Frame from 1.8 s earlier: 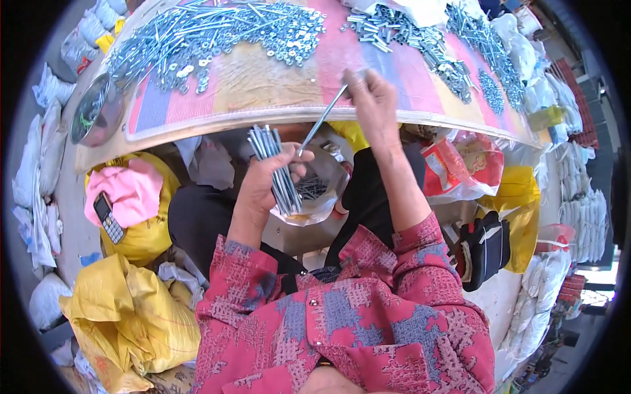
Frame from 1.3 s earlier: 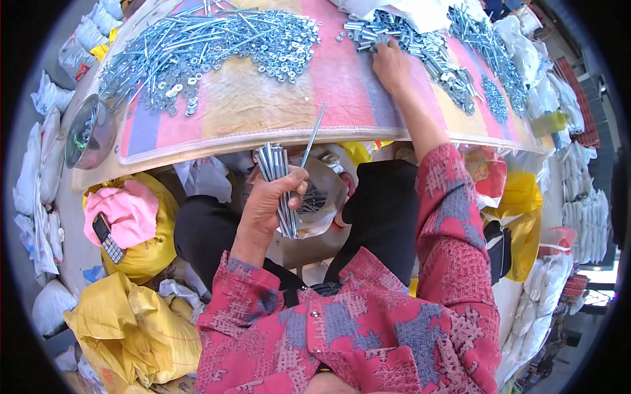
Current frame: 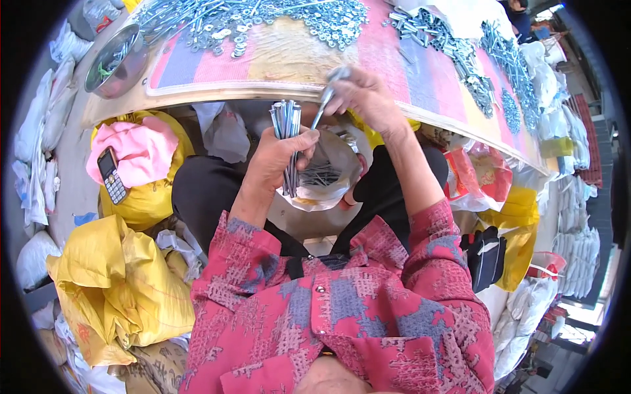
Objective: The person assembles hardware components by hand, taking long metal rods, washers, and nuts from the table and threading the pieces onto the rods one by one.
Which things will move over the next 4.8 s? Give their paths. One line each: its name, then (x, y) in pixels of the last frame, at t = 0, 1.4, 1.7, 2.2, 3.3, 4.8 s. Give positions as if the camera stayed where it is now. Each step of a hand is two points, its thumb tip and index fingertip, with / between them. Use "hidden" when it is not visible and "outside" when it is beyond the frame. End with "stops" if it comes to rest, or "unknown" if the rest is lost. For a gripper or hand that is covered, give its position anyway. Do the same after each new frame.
bundle of long metal bolts: (288, 146) (271, 130) (283, 130) (286, 129) (260, 129) (283, 138)
long metal bolt: (321, 108) (291, 76) (311, 79) (305, 85) (280, 72) (317, 87)
left hand: (313, 133)/(313, 135) (294, 109)/(294, 107) (307, 113)/(307, 110) (301, 105)/(306, 104) (281, 106)/(283, 107) (310, 124)/(307, 121)
right hand: (335, 84)/(326, 81) (298, 44)/(297, 43) (325, 48)/(318, 60) (313, 69)/(307, 61) outside (330, 49)/(324, 61)

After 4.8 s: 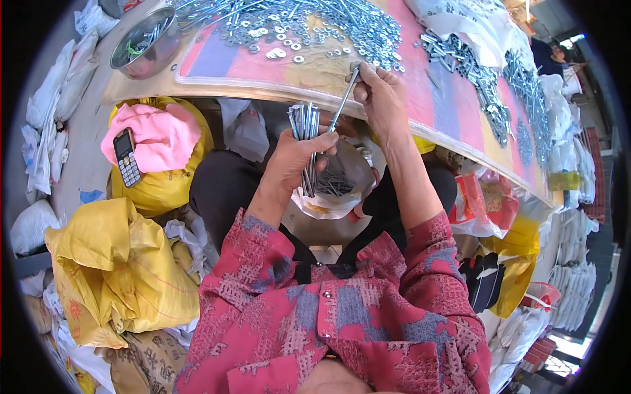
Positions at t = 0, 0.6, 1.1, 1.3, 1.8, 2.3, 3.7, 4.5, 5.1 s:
bundle of long metal bolts: (306, 146) (324, 148) (321, 144) (320, 141) (322, 149) (313, 148) (299, 134) (299, 149) (325, 156)
long metal bolt: (344, 99) (363, 102) (358, 100) (355, 96) (366, 107) (351, 108) (324, 85) (357, 114) hidden
left hand: (333, 136)/(330, 132) (351, 135)/(348, 132) (345, 136)/(342, 130) (347, 132)/(343, 128) (351, 140)/(347, 137) (339, 137)/(336, 136) (317, 118)/(317, 118) (330, 147)/(330, 143) (355, 155)/(357, 148)
right hand: (361, 64)/(354, 75) (433, 248)/(416, 241) (401, 60)/(401, 53) (398, 57)/(400, 54) (387, 76)/(384, 84) (361, 83)/(363, 88) (361, 107)/(329, 105) (334, 131)/(335, 135) (352, 130)/(344, 139)

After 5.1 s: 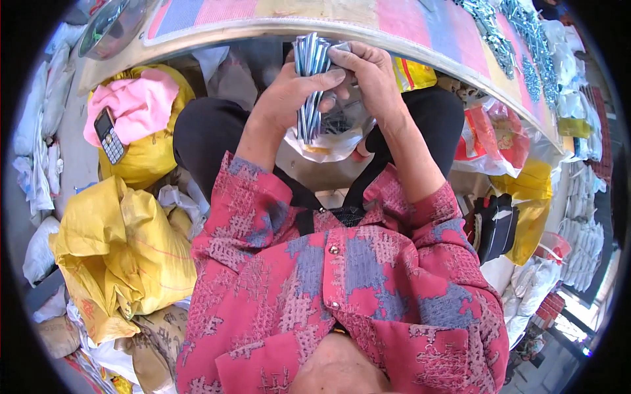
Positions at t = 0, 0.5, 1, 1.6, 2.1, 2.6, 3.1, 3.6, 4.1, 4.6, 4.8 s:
bundle of long metal bolts: (310, 85) (316, 85) (323, 76) (290, 74) (252, 80) (278, 82) (278, 72) (310, 82) (324, 78) (319, 75) (319, 72)
long metal bolt: hidden (359, 39) (365, 34) (320, 14) (263, 22) (303, 26) (298, 17) (345, 30) (361, 30) stops
short metal sleeve: hidden (421, 5) (401, 8) (316, 36) hidden hidden hidden hidden hidden hidden hidden
left hand: (343, 78)/(345, 73) (342, 74)/(341, 79) (353, 65)/(351, 69) (319, 55)/(318, 56) (271, 51)/(271, 52) (303, 63)/(303, 62) (300, 51)/(300, 53) (338, 64)/(332, 59) (352, 64)/(348, 63) (352, 64)/(342, 60) (350, 62)/(342, 58)
right hand: (336, 53)/(329, 65) (420, 3)/(425, 3) (416, 4)/(404, 9) (315, 35)/(311, 44) outside outside outside (367, 0)/(359, 7) outside/(368, 7) outside outside

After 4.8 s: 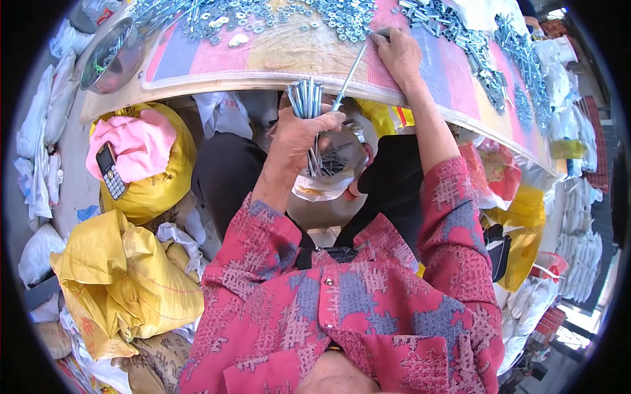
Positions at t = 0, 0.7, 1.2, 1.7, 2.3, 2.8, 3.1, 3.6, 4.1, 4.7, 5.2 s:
bundle of long metal bolts: (309, 125) (300, 124) (275, 97) (292, 118) (287, 133) (285, 146) (299, 151) (282, 152) (281, 137) (260, 120) (251, 117)
long metal bolt: (350, 76) (337, 73) (309, 58) (317, 57) (318, 73) hidden hidden hidden hidden hidden hidden
long metal bolt: hidden hidden hidden hidden hidden hidden hidden (314, 115) (313, 108) (274, 73) (244, 77)
left hand: (339, 115)/(332, 109) (332, 113)/(326, 108) (314, 99)/(312, 95) (303, 103)/(310, 98) (313, 115)/(314, 111) (314, 137)/(317, 133) (325, 138)/(333, 134) (294, 118)/(310, 119) (293, 107)/(311, 111) (263, 95)/(280, 82) (254, 91)/(269, 89)
right hand: (375, 35)/(380, 33) (370, 39)/(373, 46) (279, 154)/(276, 133) (303, 117)/(302, 90) (323, 104)/(318, 93) (321, 120)/(329, 106) (318, 115)/(310, 113) (335, 94)/(330, 90) (329, 87)/(329, 85) (311, 126)/(310, 114) (279, 122)/(282, 111)

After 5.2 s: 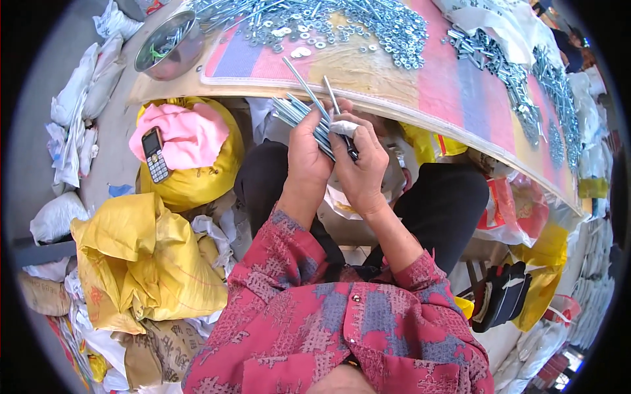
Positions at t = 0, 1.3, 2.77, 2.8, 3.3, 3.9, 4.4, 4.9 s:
bundle of long metal bolts: (308, 126) (366, 157) (366, 161) (365, 160) (318, 147) (307, 145) (325, 152) (316, 143)
long metal bolt: (306, 87) (425, 157) (415, 124) (413, 125) (344, 87) (324, 86) (355, 95) (333, 85)
long metal bolt: (333, 100) (379, 125) (384, 135) (382, 135) (328, 122) (313, 115) (338, 122) (324, 112)
left hand: (314, 102)/(328, 103) (386, 134)/(391, 142) (394, 152)/(391, 156) (393, 152)/(390, 156) (338, 125)/(338, 123) (326, 122)/(330, 124) (350, 135)/(350, 130) (333, 119)/(337, 121)
right hand: (336, 135)/(340, 126) (444, 118)/(428, 127) (440, 89)/(434, 93) (432, 91)/(427, 95) (341, 88)/(336, 94) (324, 41)/(333, 37) (369, 62)/(365, 76) (345, 39)/(349, 31)

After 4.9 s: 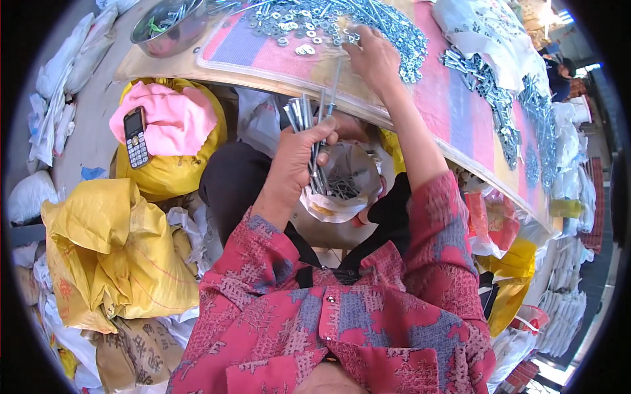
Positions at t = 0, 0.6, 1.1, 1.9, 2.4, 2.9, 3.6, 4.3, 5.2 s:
bundle of long metal bolts: (309, 143) (332, 148) (350, 158) (342, 149) (347, 152) (323, 129) (324, 139) (329, 152) (330, 162)
long metal bolt: (334, 88) (374, 105) (397, 119) (385, 105) (393, 113) (358, 75) (352, 83) (386, 119) hidden
long metal bolt: (320, 113) (352, 122) (371, 134) (358, 122) (367, 127) (337, 103) (331, 106) (354, 126) (379, 123)
left hand: (329, 121)/(332, 124) (363, 138)/(359, 139) (380, 148)/(376, 145) (370, 137)/(362, 130) (377, 144)/(368, 137) (352, 127)/(349, 125) (339, 139)/(339, 134) (361, 151)/(359, 147) (356, 157)/(356, 162)
right hand: (350, 44)/(354, 38) (386, 80)/(379, 89) (419, 98)/(416, 95) (414, 75)/(417, 73) (407, 91)/(407, 95) (351, 140)/(350, 126) (326, 156)/(325, 139) (373, 133)/(365, 132) (421, 87)/(419, 89)

